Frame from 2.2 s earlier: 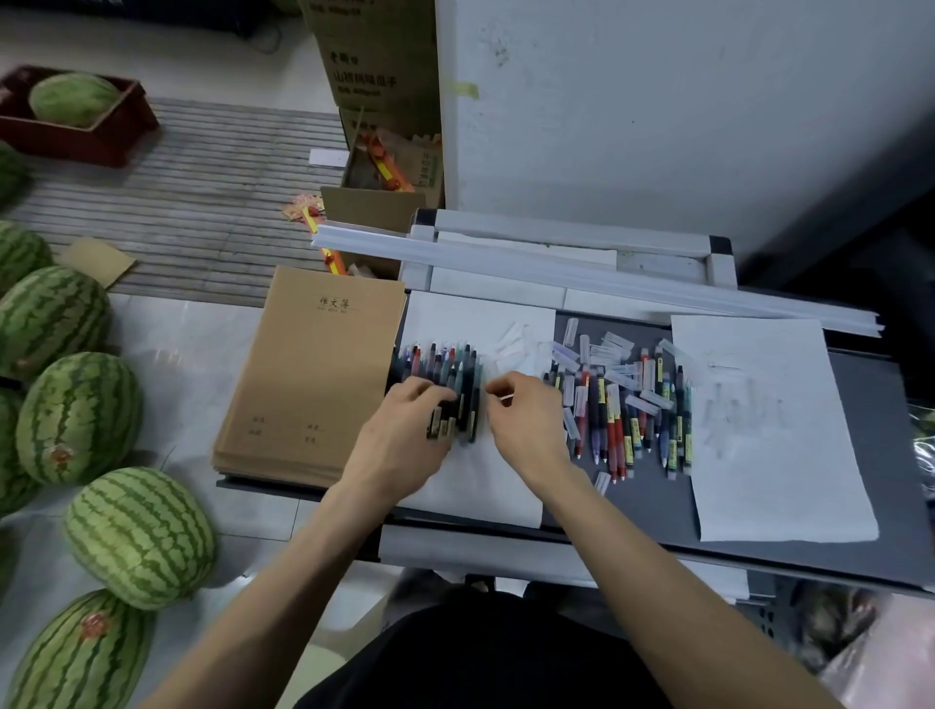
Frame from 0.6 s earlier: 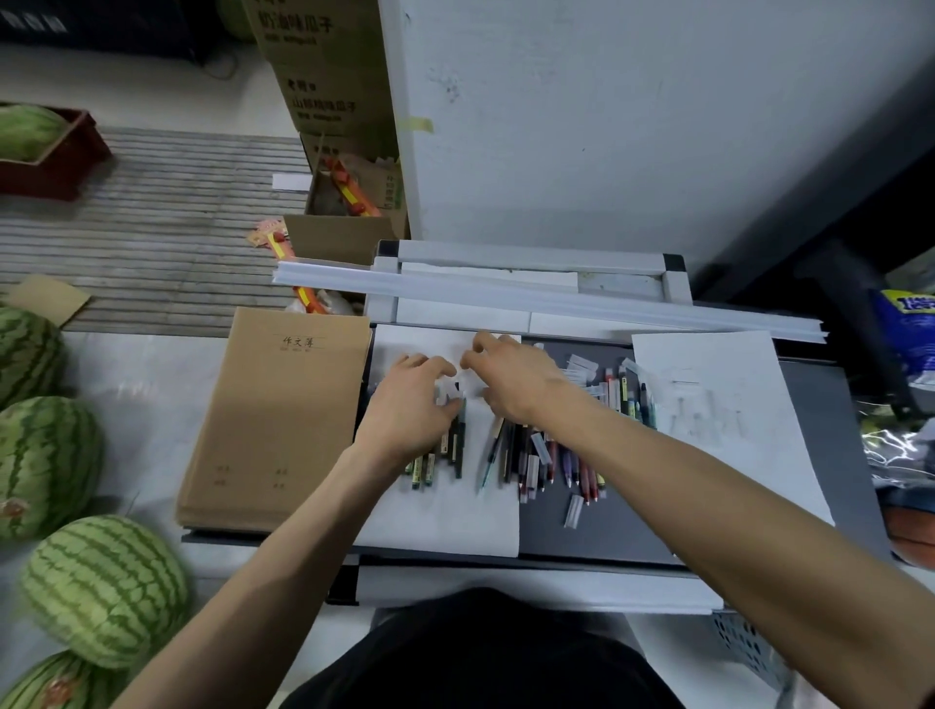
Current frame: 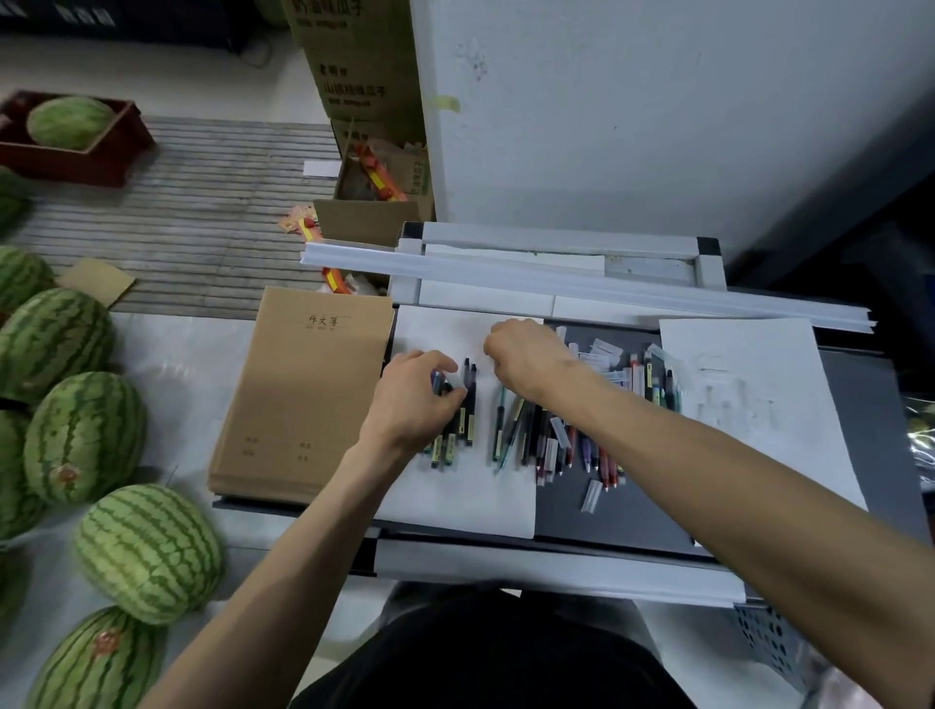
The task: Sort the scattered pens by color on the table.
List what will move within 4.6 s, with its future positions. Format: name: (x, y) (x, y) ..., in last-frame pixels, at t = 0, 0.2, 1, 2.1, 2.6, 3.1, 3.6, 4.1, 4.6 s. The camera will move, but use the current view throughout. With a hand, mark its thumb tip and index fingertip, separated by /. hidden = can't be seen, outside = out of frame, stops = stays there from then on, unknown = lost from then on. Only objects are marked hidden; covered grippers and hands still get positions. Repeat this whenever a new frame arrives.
handful of clear pen caps: (497, 348) (501, 350) (745, 414) (728, 404) (728, 404) (728, 404) (728, 404) hidden hidden
clear pen cap: (450, 380) (461, 379) (720, 401) hidden hidden hidden hidden hidden hidden
left hand: (457, 383)/(450, 365) (467, 382)/(463, 365) (726, 418)/(729, 389) (483, 405)/(485, 374) (472, 408)/(484, 378) (482, 397)/(489, 365) (588, 384)/(594, 356) (729, 418)/(740, 383) (587, 423)/(587, 393)
right hand: (514, 355)/(507, 358) (515, 356)/(512, 359) (777, 416)/(764, 405) (582, 392)/(573, 374) (547, 369)/(537, 345) (558, 365)/(534, 345) (654, 377)/(641, 363) (771, 413)/(760, 397) (656, 424)/(646, 411)

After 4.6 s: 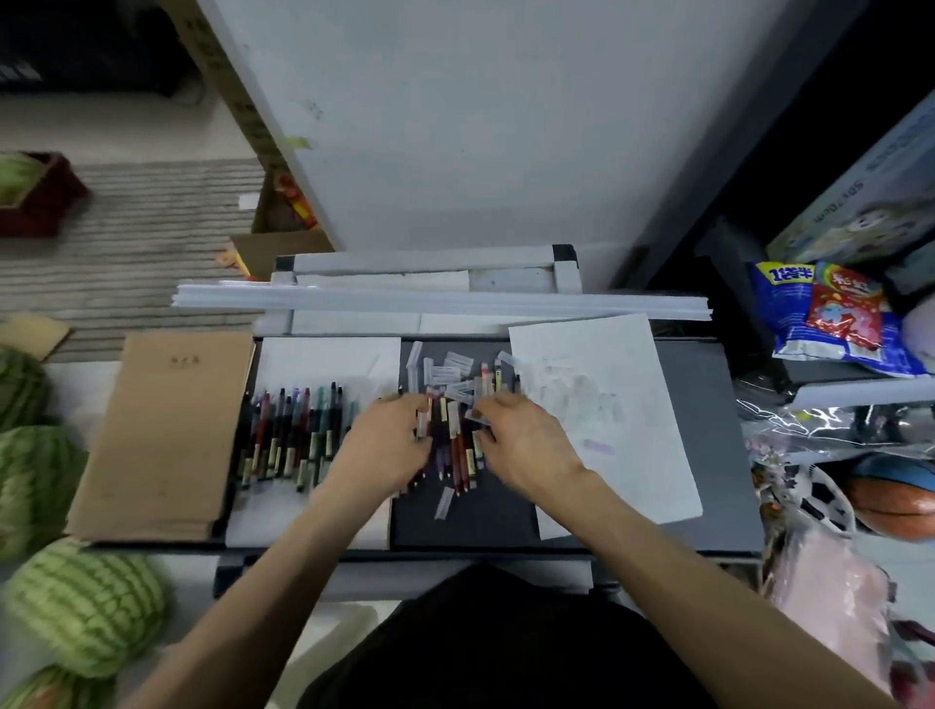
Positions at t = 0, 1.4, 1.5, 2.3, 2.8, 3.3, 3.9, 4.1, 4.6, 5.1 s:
clear pen caps: (444, 503) (444, 503) (444, 503) (444, 503) (431, 499) (382, 467) (503, 410) (558, 404) hidden hidden
left hand: (425, 434)/(428, 405) (533, 429)/(538, 400) (551, 426)/(560, 396) (437, 496)/(428, 489) (427, 510)/(420, 505) (387, 472)/(379, 460) (505, 417)/(500, 407) (568, 415)/(560, 399) (465, 434)/(466, 423) (396, 489)/(393, 452)
right hand: (487, 428)/(482, 416) (571, 427)/(571, 401) (583, 428)/(584, 402) (479, 466)/(475, 446) (425, 427)/(406, 393) (420, 417)/(410, 405) (549, 425)/(551, 401) (587, 426)/(593, 402) (526, 427)/(527, 407) (416, 471)/(410, 451)

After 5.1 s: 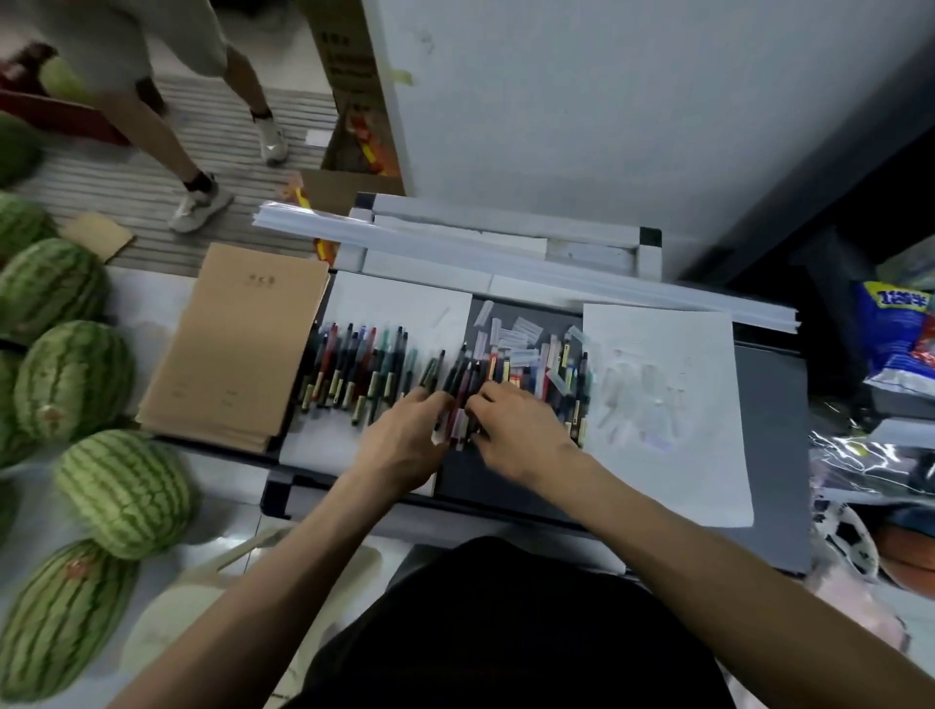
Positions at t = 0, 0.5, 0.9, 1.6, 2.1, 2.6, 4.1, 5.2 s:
left hand: (450, 441)/(451, 405) (466, 430)/(471, 404) (567, 421)/(582, 392) (513, 417)/(521, 395) (400, 400)/(405, 395) (407, 387)/(394, 404) (366, 384)/(377, 377) (364, 378)/(373, 358)
right hand: (474, 428)/(470, 407) (505, 429)/(508, 413) (603, 431)/(605, 413) (594, 429)/(595, 412) (486, 420)/(487, 412) (473, 427)/(473, 412) (425, 375)/(445, 377) (438, 376)/(472, 357)

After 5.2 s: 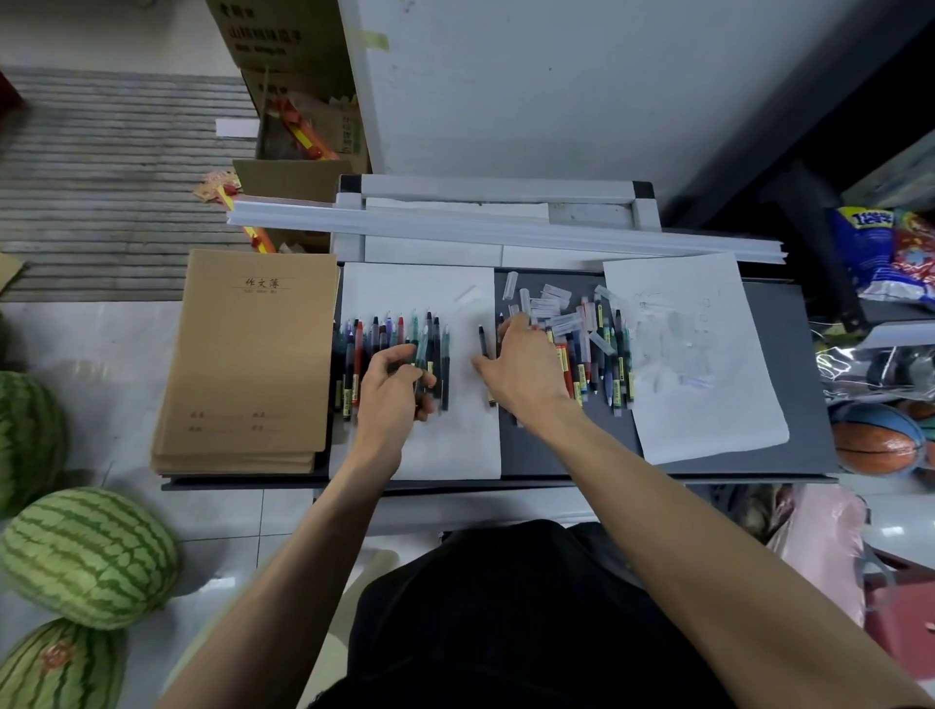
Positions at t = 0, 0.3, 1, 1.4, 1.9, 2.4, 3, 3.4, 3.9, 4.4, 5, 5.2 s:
bunch of pens with a teal pen: (421, 365) (432, 366) (517, 370) (522, 382) (482, 322) (519, 354) (515, 349) (484, 372) (447, 385) (439, 390) (533, 370) (557, 380)
bunch of black and red pens: (488, 358) (489, 356) (596, 392) (617, 406) (589, 381) (605, 352) (583, 366) (539, 358) (525, 388) (518, 367) (641, 328) (661, 347)
left hand: (411, 371)/(414, 349) (423, 373)/(427, 353) (494, 371)/(526, 363) (491, 365)/(512, 371) (483, 333)/(467, 349) (534, 378)/(504, 379) (518, 363)/(502, 388) (489, 347)/(487, 377) (444, 357)/(461, 377) (447, 372)/(450, 379) (528, 380)/(529, 378) (530, 378)/(564, 372)
right hand: (481, 356)/(511, 332) (483, 357)/(502, 356) (596, 351)/(583, 368) (596, 384)/(597, 397) (565, 385)/(572, 409) (587, 365)/(584, 382) (584, 379)/(570, 360) (571, 353)/(523, 349) (542, 355)/(509, 361) (539, 359)/(531, 349) (623, 308)/(615, 343) (636, 331)/(633, 352)

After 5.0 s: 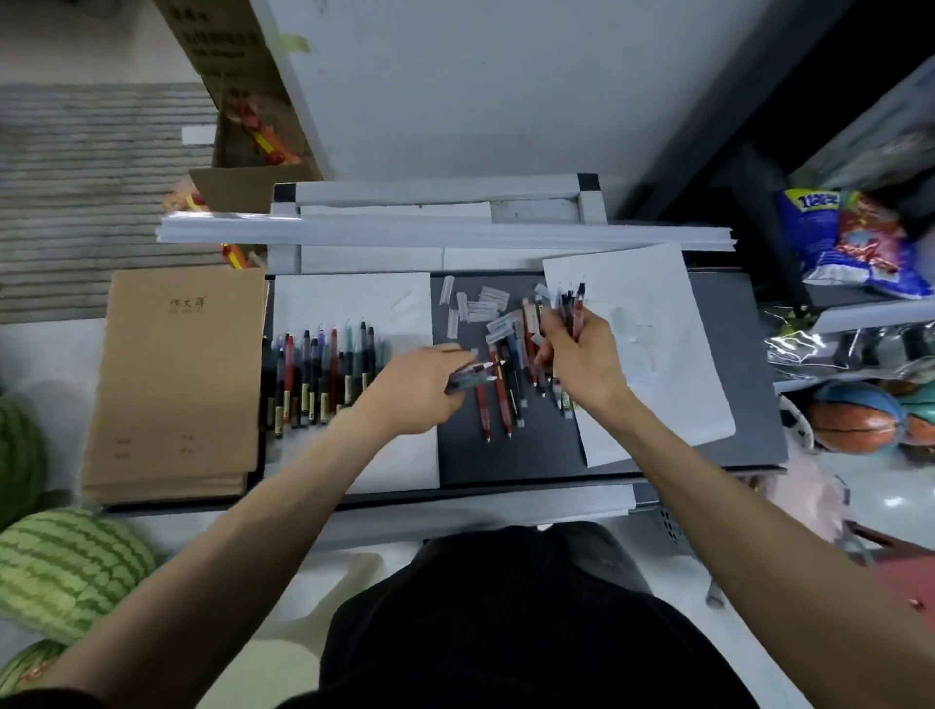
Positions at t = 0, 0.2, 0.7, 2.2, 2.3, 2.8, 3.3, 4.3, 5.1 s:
bunch of pens with a teal pen: (465, 377) (492, 386) (497, 409) (429, 384) (430, 387) (425, 383) (426, 371) (331, 346) (312, 359)
bunch of black and red pens: (570, 329) (592, 347) (605, 385) (508, 370) (504, 373) (493, 377) (487, 361) (393, 351) (379, 365)
left hand: (460, 388)/(461, 386) (465, 384)/(501, 376) (478, 394)/(497, 387) (451, 353)/(442, 389) (453, 356)/(446, 390) (445, 351)/(446, 383) (444, 350)/(443, 383) (338, 362)/(317, 366) (335, 370)/(312, 374)
right hand: (550, 310)/(546, 346) (567, 332)/(564, 354) (573, 365)/(575, 381) (482, 353)/(496, 384) (480, 351)/(490, 383) (474, 351)/(483, 385) (465, 346)/(476, 376) (389, 360)/(402, 365) (386, 366)/(398, 376)

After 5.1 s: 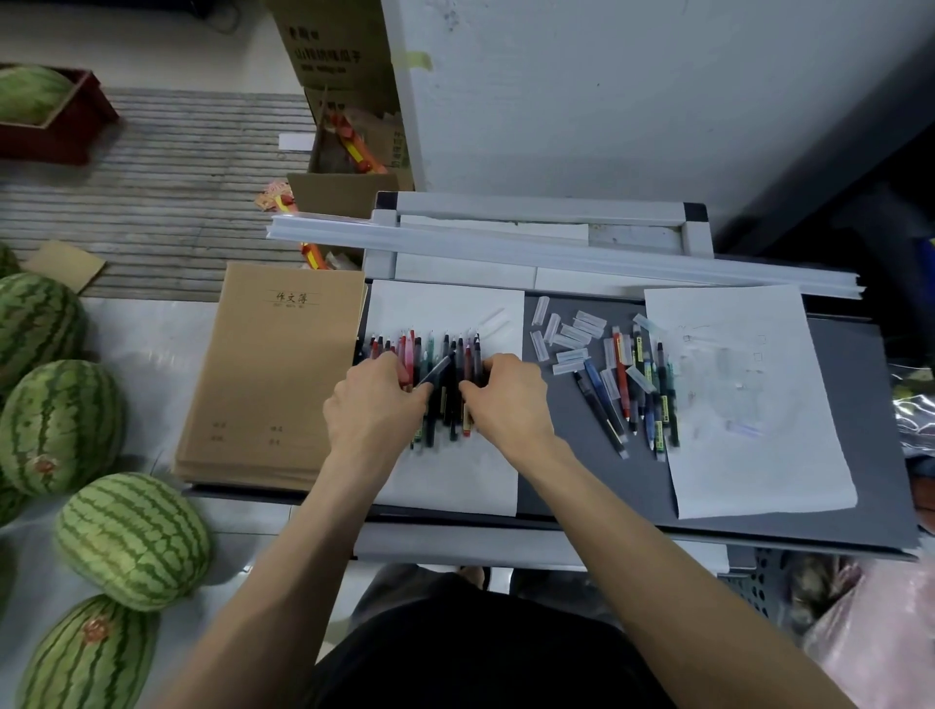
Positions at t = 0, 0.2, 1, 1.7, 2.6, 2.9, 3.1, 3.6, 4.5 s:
bunch of black and red pens: (467, 380) (466, 383) (468, 389) (474, 403) stops
black pen with clear cap: (600, 414) (600, 414) (600, 414) hidden (603, 436) (568, 429) stops
small bunch of translucent pen caps: (571, 358) (571, 358) (571, 358) hidden (560, 321) (549, 324) (545, 325) (562, 338) (766, 388)
left hand: (426, 380)/(403, 382) (423, 386)/(405, 405) (421, 390)/(417, 387) (472, 352)/(474, 346) (509, 337)/(516, 326) (519, 332)/(518, 319) (516, 329)/(516, 318) (527, 334)/(516, 318) (730, 394)/(730, 378)
right hand: (475, 382)/(486, 393) (471, 378)/(485, 396) (490, 388)/(496, 392) (554, 381)/(558, 359) (565, 356)/(549, 326) (560, 352)/(546, 330) (560, 349)/(544, 328) (570, 365)/(563, 338) (782, 396)/(770, 386)

